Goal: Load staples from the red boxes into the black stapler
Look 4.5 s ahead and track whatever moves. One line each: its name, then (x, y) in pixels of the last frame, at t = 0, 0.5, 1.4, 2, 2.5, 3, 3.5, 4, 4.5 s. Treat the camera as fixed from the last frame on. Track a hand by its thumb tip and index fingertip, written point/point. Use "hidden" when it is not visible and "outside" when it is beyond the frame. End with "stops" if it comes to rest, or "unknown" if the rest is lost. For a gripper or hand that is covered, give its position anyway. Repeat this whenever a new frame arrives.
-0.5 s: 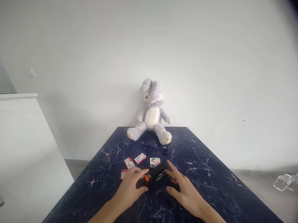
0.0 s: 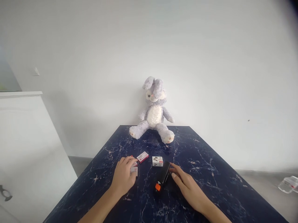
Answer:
black stapler with orange tip: (162, 176) (163, 176) (163, 176) (163, 176) (163, 175) (161, 180) (159, 193) stops
red and white staple box: (132, 160) (132, 161) (133, 161) (142, 154) (148, 174) (149, 178) (148, 185) (148, 188) (150, 188)
red and white staple box: (142, 157) (142, 157) (142, 157) (148, 155) (155, 173) (155, 180) hidden hidden hidden
left hand: (132, 172)/(139, 162) (138, 170)/(137, 156) (136, 167)/(137, 154) (143, 161)/(147, 147) (150, 187)/(154, 166) (154, 198)/(154, 164) (147, 208)/(150, 165) (151, 210)/(155, 181) (149, 212)/(152, 171)
right hand: (174, 172)/(170, 163) (173, 173)/(169, 165) (176, 173)/(168, 166) (176, 171)/(168, 165) (175, 171)/(168, 169) (172, 193)/(164, 169) (172, 211)/(159, 171) (171, 209)/(158, 175) (170, 206)/(159, 175)

